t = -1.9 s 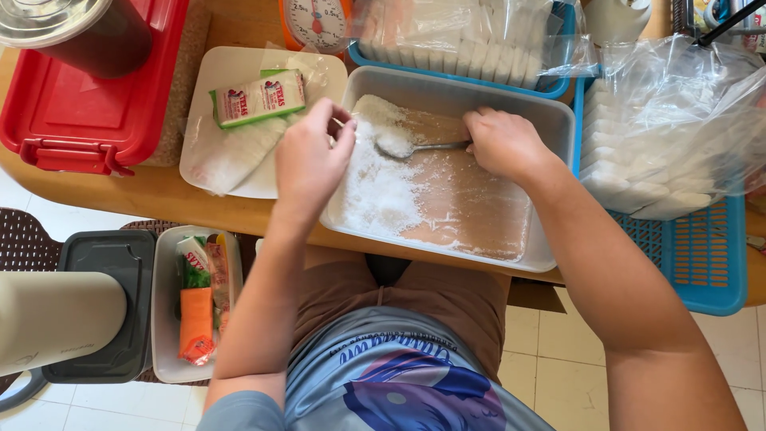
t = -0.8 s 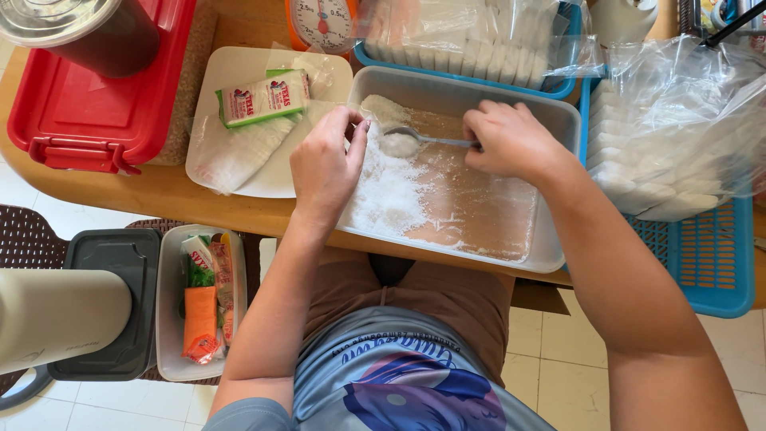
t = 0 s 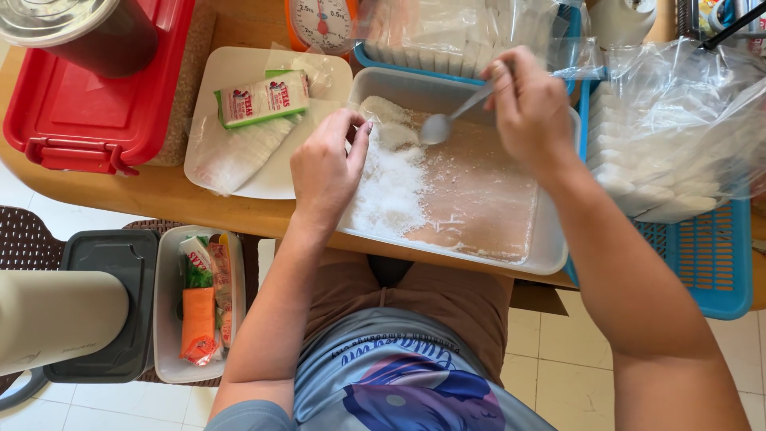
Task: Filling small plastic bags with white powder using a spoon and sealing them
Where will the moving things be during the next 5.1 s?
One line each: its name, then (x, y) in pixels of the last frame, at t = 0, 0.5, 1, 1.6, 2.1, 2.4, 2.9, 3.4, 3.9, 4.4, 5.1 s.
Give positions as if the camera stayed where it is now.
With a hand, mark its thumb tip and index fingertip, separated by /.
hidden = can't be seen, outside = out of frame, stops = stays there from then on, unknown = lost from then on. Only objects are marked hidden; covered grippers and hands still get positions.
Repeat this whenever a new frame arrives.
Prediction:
metal spoon: (467, 105) (446, 123) (440, 125) (467, 99) (436, 125) (452, 108) (439, 114) (426, 118) (413, 129) (391, 140) (409, 120)
small clear plastic bag: (351, 138) (351, 138) (349, 138) (350, 139) (349, 140) (348, 136) (341, 130) (341, 126) (343, 130) (337, 132) (331, 131)
left hand: (367, 126)/(361, 132) (367, 127)/(361, 133) (365, 126)/(361, 130) (366, 127)/(362, 130) (365, 127)/(362, 131) (362, 126)/(360, 127) (354, 121)/(355, 118) (350, 117)/(350, 105) (355, 116)/(356, 113) (350, 116)/(354, 117) (343, 115)/(342, 114)
right hand: (494, 67)/(485, 76) (479, 83)/(466, 95) (473, 86)/(458, 106) (508, 61)/(491, 79) (472, 87)/(457, 108) (507, 61)/(487, 78) (503, 77)/(479, 96) (486, 98)/(461, 109) (450, 127)/(440, 131) (407, 165)/(402, 151) (458, 116)/(442, 113)

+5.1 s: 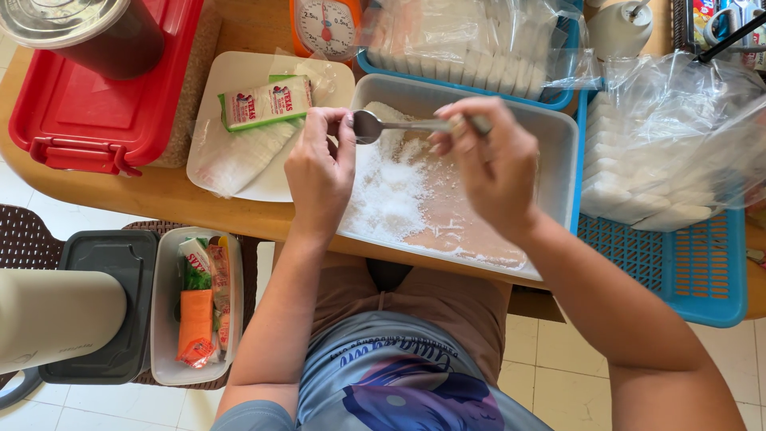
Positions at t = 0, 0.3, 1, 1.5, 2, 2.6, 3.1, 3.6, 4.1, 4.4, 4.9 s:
metal spoon: (410, 125) (405, 141) (465, 105) (430, 148) (454, 118) (445, 123) (430, 126) (413, 137) (391, 143) (423, 125) (472, 129)
small clear plastic bag: (334, 134) (355, 139) (349, 143) (350, 144) (350, 143) (346, 141) (350, 142) (350, 143) (334, 137) (340, 138) (343, 140)
left hand: (346, 119)/(345, 118) (366, 128)/(363, 130) (364, 129)/(361, 132) (365, 131)/(363, 133) (364, 130)/(362, 132) (362, 126)/(361, 131) (365, 130)/(365, 132) (366, 127)/(368, 131) (344, 120)/(347, 119) (350, 122)/(351, 122) (355, 125)/(354, 127)
right hand: (458, 122)/(443, 119) (435, 137)/(429, 132) (497, 75)/(484, 85) (461, 107)/(449, 125) (511, 66)/(491, 83) (509, 82)/(491, 99) (475, 111)/(464, 116) (435, 141)/(437, 137) (418, 164)/(405, 155) (476, 117)/(462, 116) (503, 75)/(493, 95)

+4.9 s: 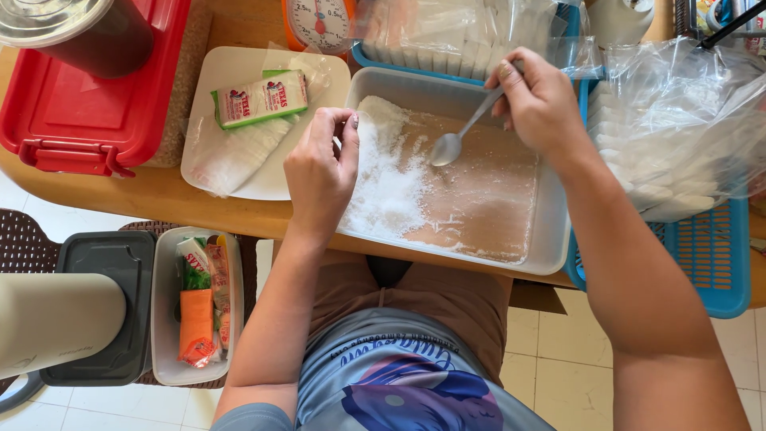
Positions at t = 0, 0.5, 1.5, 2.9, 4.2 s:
metal spoon: (470, 122) (428, 150) (438, 111) (384, 156) (434, 155)
right hand: (501, 66)/(492, 87) (453, 108)/(443, 124) (505, 74)/(487, 87) (391, 200)/(392, 190) (451, 110)/(444, 122)

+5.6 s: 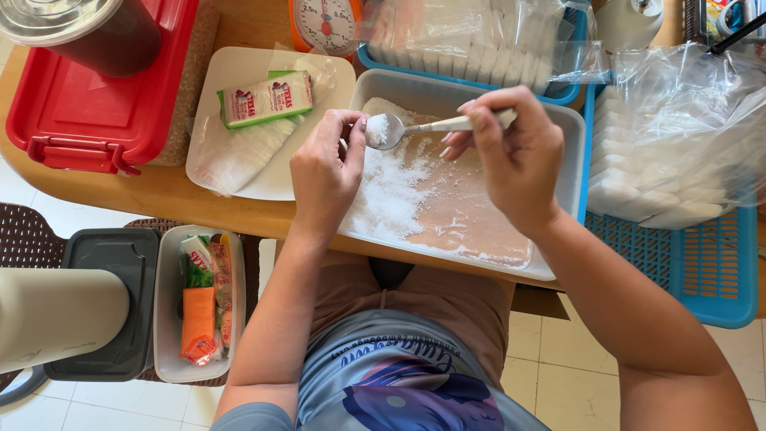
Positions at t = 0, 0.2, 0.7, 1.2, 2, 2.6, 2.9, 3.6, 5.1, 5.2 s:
metal spoon: (430, 127) (419, 137) (398, 160) (384, 143) (472, 167) (431, 162) (444, 136) (440, 120) (410, 130) (438, 110)
small clear plastic bag: (346, 139) (345, 139) (344, 140) (328, 137) (345, 139) (344, 138) (345, 139) (346, 139) (330, 136) (335, 136)
left hand: (360, 124)/(361, 127) (359, 124)/(361, 126) (359, 122)/(362, 123) (336, 116)/(340, 118) (358, 125)/(359, 127) (357, 121)/(359, 125) (360, 125)/(360, 128) (360, 126)/(362, 128) (341, 115)/(343, 117) (346, 117)/(349, 120)
right hand: (477, 115)/(470, 116) (445, 150)/(451, 138) (407, 205)/(410, 185) (407, 187)/(397, 181) (478, 106)/(476, 131) (453, 114)/(445, 128) (490, 80)/(478, 99) (502, 94)/(487, 103) (441, 152)/(437, 147) (482, 111)/(476, 112)

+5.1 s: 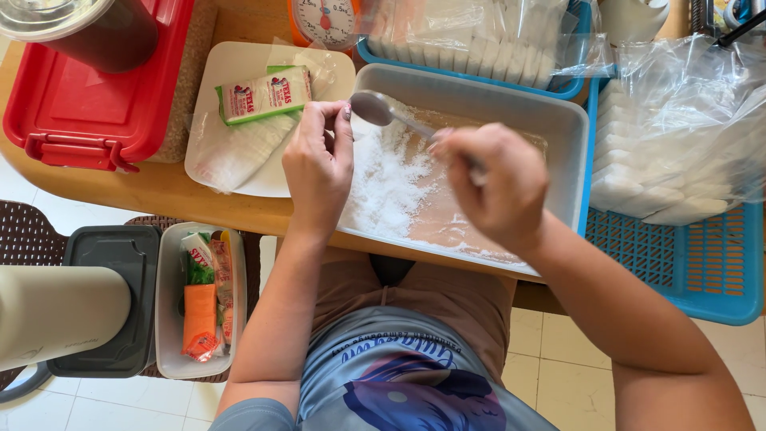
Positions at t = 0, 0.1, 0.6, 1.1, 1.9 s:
metal spoon: (412, 125) (440, 104) (475, 159) (430, 154) (454, 112)
left hand: (341, 110)/(343, 112) (347, 112)/(349, 115) (358, 118)/(360, 123) stops
right hand: (443, 147)/(439, 142) (485, 105)/(479, 106) (482, 99)/(480, 122) (453, 114)/(443, 125) (522, 65)/(507, 84)

